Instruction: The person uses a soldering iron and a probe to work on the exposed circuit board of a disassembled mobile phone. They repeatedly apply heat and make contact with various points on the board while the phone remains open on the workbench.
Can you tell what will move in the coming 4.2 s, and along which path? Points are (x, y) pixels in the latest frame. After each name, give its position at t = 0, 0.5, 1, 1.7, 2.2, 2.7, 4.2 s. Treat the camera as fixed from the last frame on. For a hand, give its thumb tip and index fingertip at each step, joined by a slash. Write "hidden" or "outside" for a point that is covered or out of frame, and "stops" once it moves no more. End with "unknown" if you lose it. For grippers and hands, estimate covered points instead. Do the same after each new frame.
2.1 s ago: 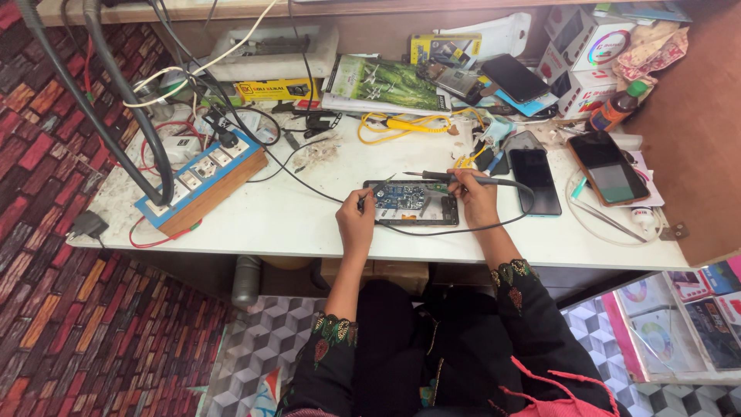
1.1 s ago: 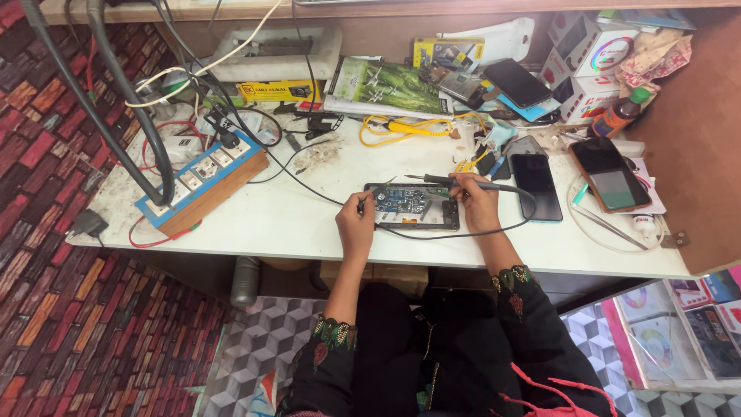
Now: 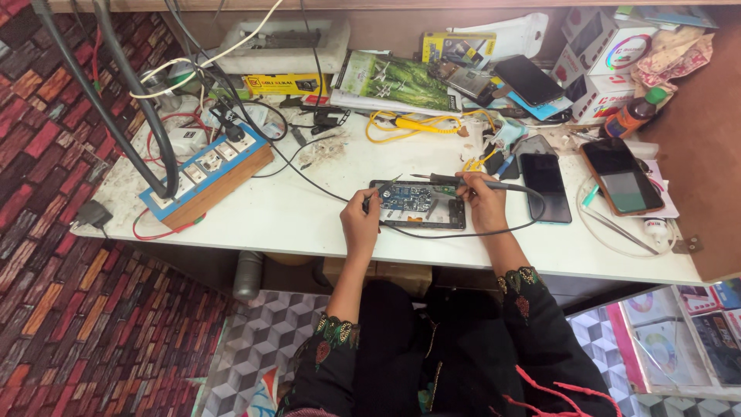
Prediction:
grey corded soldering iron: (471, 182) (471, 182) (472, 183) (473, 182) (477, 181) (475, 181) (481, 200)
thin black probe tool: (382, 190) (382, 191) (383, 190) (365, 197) (371, 208) (384, 212) (386, 209)
left hand: (376, 195)/(379, 193) (376, 196)/(379, 193) (376, 196)/(379, 195) (361, 199)/(362, 198) (371, 203)/(370, 210) (386, 208)/(383, 214) (382, 206)/(377, 214)
right hand: (469, 178)/(462, 177) (469, 178)/(464, 178) (473, 179)/(465, 178) (473, 176)/(466, 176) (478, 174)/(471, 173) (476, 174)/(469, 173) (478, 197)/(472, 196)

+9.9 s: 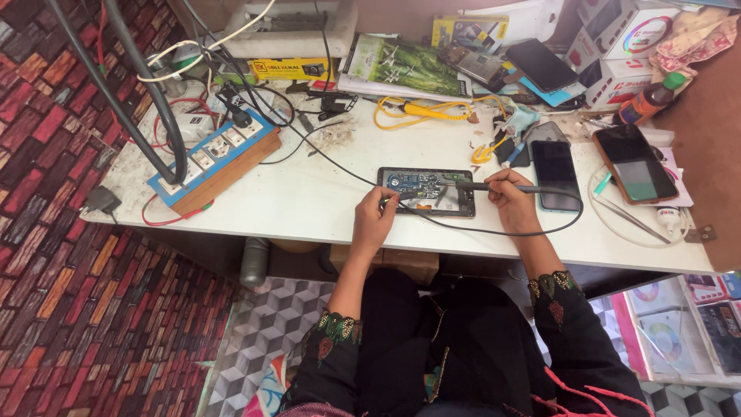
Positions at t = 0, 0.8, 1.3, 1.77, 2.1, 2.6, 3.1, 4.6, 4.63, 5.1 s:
thin black probe tool: (401, 197) (404, 197) (403, 196) (404, 196) (398, 198) (395, 199) (392, 199) (384, 138) (387, 139) (397, 139)
left hand: (396, 197)/(394, 197) (399, 197)/(396, 197) (398, 198)/(396, 197) (399, 197)/(396, 197) (396, 195)/(394, 192) (395, 195)/(392, 192) (393, 192)/(390, 190) (390, 131)/(381, 131) (391, 130)/(383, 130) (404, 127)/(399, 132)
right hand: (495, 184)/(491, 182) (493, 185)/(490, 185) (494, 183)/(492, 182) (491, 186)/(488, 182) (483, 188)/(480, 181) (477, 194)/(472, 185) (475, 197)/(469, 187) (483, 183)/(479, 172) stops

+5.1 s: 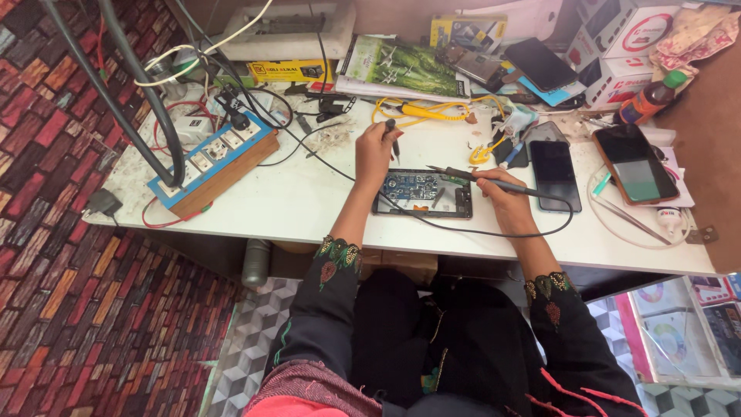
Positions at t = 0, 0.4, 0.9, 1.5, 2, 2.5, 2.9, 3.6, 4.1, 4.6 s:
thin black probe tool: (394, 141) (391, 144) (384, 169) (391, 184) (392, 184) (390, 183) (391, 184) (374, 179) (381, 185) (392, 189)
left hand: (400, 130)/(395, 134) (397, 134)/(395, 135) (379, 176)/(377, 173) (383, 189)/(382, 186) (383, 189)/(381, 185) (381, 187)/(382, 184) (382, 187)/(382, 184) (360, 178)/(361, 179) (370, 179)/(371, 182) (381, 181)/(380, 184)

